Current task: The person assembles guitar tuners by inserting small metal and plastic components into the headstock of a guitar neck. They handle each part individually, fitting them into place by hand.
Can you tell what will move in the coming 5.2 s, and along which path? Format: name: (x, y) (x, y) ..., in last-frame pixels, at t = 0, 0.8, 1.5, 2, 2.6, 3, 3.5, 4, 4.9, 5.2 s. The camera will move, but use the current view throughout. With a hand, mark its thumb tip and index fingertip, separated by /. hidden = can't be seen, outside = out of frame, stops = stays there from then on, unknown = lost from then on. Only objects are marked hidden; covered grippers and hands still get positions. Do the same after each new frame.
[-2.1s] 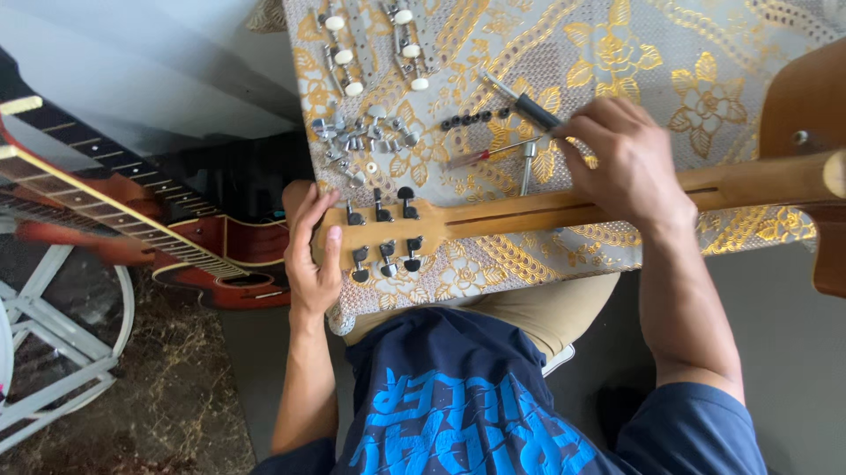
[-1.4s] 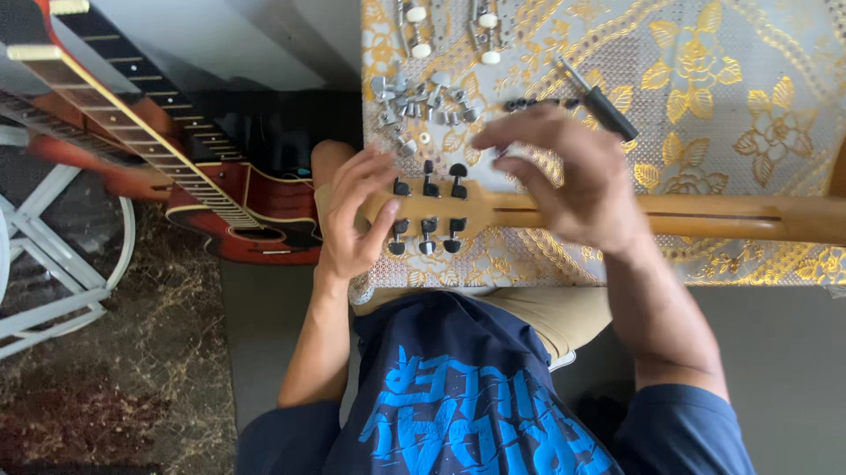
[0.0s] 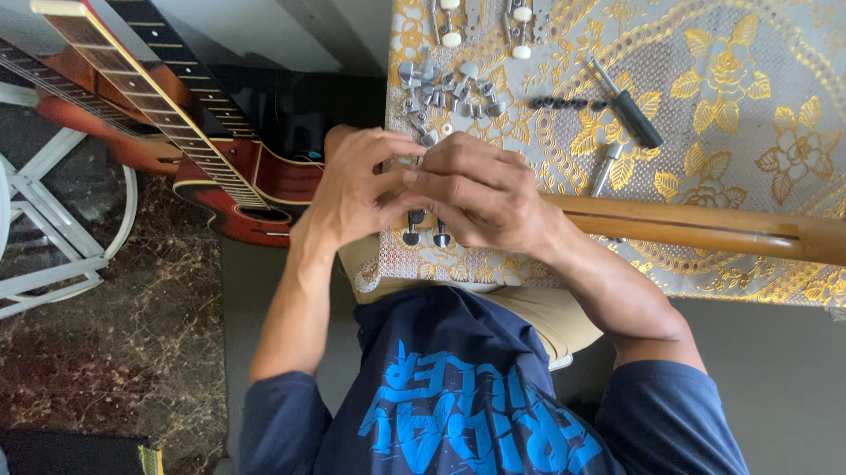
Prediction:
left hand: (426, 193)/(414, 187) (431, 189)/(415, 179) (429, 190)/(405, 180) (408, 181)/(408, 181) (401, 201)/(404, 189) (442, 199)/(418, 179) (418, 194)/(400, 189) (423, 201)/(403, 185) (407, 187)/(400, 176) (407, 189)/(406, 189)
right hand: (406, 193)/(400, 188) (416, 187)/(387, 192) (414, 187)/(390, 189) (396, 164)/(397, 215) (397, 184)/(433, 221) (415, 172)/(400, 173) (413, 171)/(414, 156) (402, 183)/(379, 185) (422, 139)/(407, 195) (423, 138)/(419, 196)

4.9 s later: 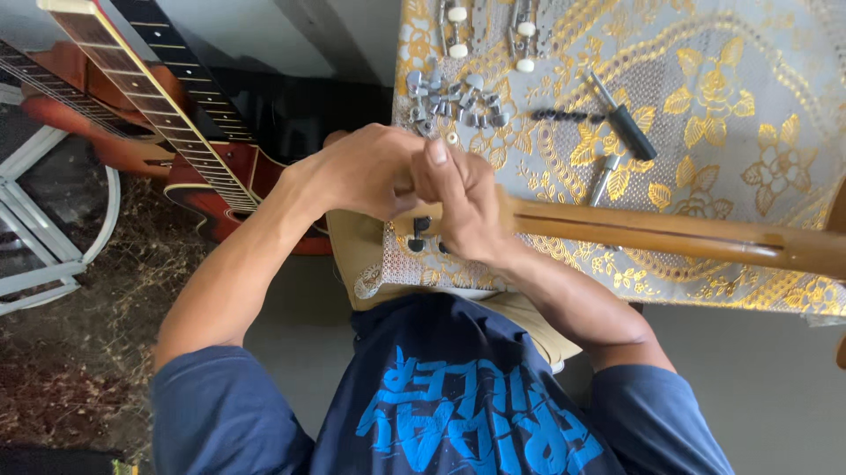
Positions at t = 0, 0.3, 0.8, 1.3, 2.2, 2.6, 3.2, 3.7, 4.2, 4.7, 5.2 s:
left hand: (416, 193)/(410, 182) (416, 195)/(416, 196) (439, 207)/(410, 195) (425, 194)/(412, 193) (434, 200)/(430, 192) (429, 200)/(415, 195) (429, 194)/(416, 193) (427, 203)/(408, 191) (435, 199)/(414, 192) (432, 197)/(418, 193) (425, 201)/(413, 196)
right hand: (442, 147)/(425, 202) (442, 146)/(434, 202) (411, 169)/(427, 206) (416, 181)/(425, 163) (424, 189)/(419, 184) (426, 195)/(412, 187) (427, 189)/(422, 181) (429, 202)/(425, 209) (434, 201)/(423, 202) (430, 204)/(422, 208) (430, 204)/(439, 195)

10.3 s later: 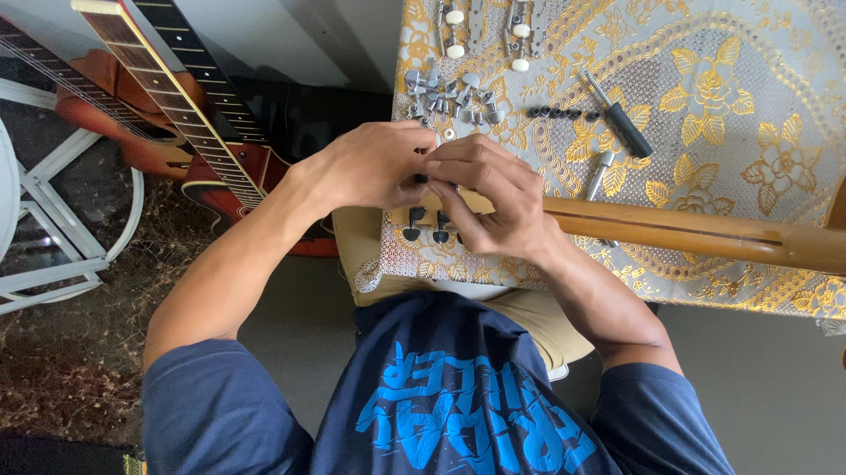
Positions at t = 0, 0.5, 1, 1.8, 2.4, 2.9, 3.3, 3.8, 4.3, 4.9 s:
small red-handled screwdriver: hidden hidden hidden hidden (440, 173) (466, 169) (487, 166) hidden hidden hidden
left hand: (427, 185)/(415, 180) (427, 185)/(420, 176) (431, 188)/(418, 181) (430, 185)/(421, 180) (430, 183)/(425, 177) (424, 184)/(416, 182) (427, 186)/(425, 185) (457, 199)/(459, 192) (467, 208)/(467, 198) (497, 194)/(513, 185)
right hand: (426, 180)/(420, 173) (434, 185)/(420, 182) (426, 186)/(423, 174) (424, 181)/(427, 175) (433, 177)/(426, 172) (434, 185)/(423, 182) (499, 161)/(504, 138) (503, 195)/(502, 188) (487, 213)/(489, 201) (514, 201)/(510, 196)

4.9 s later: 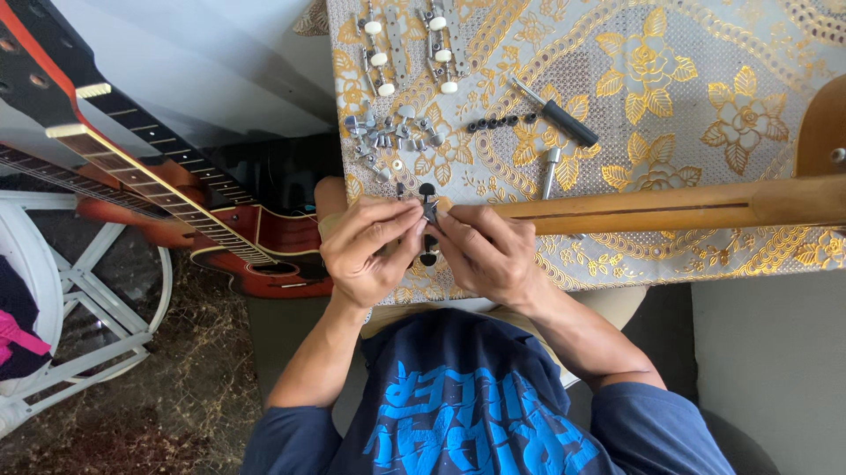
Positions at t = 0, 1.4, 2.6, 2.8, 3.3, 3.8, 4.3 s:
left hand: (417, 223)/(427, 212) (369, 211)/(374, 198) (404, 226)/(413, 195) (413, 231)/(399, 217) (412, 220)/(394, 217) (401, 221)/(391, 215) (404, 222)/(398, 216)
right hand: (440, 224)/(434, 221) (463, 200)/(451, 184) (373, 219)/(373, 206) (387, 227)/(381, 221) (360, 222)/(355, 215) (378, 222)/(373, 218) (371, 225)/(362, 212)

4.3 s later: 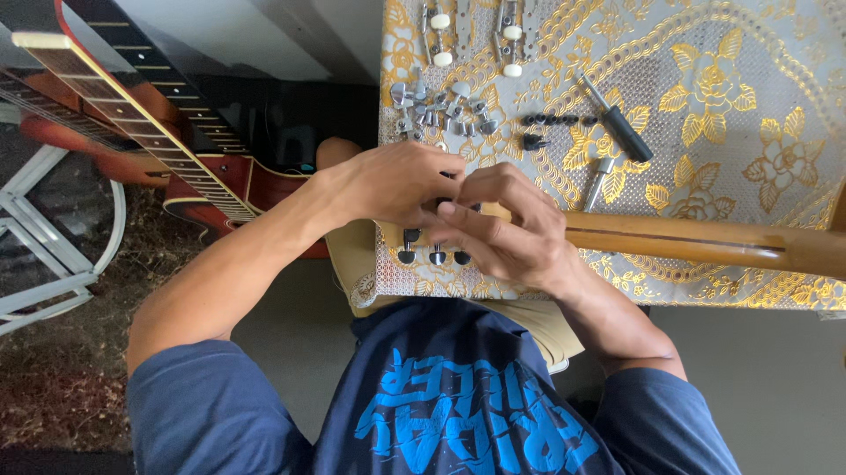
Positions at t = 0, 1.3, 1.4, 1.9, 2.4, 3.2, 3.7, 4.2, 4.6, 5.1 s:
right hand: (438, 225)/(439, 211) (462, 227)/(465, 224) (460, 219)/(459, 219) (461, 220)/(454, 212) (462, 225)/(462, 217) (471, 228)/(467, 219) (472, 219)/(465, 213) (477, 222)/(467, 222) (471, 234)/(466, 226) (473, 225)/(472, 221)

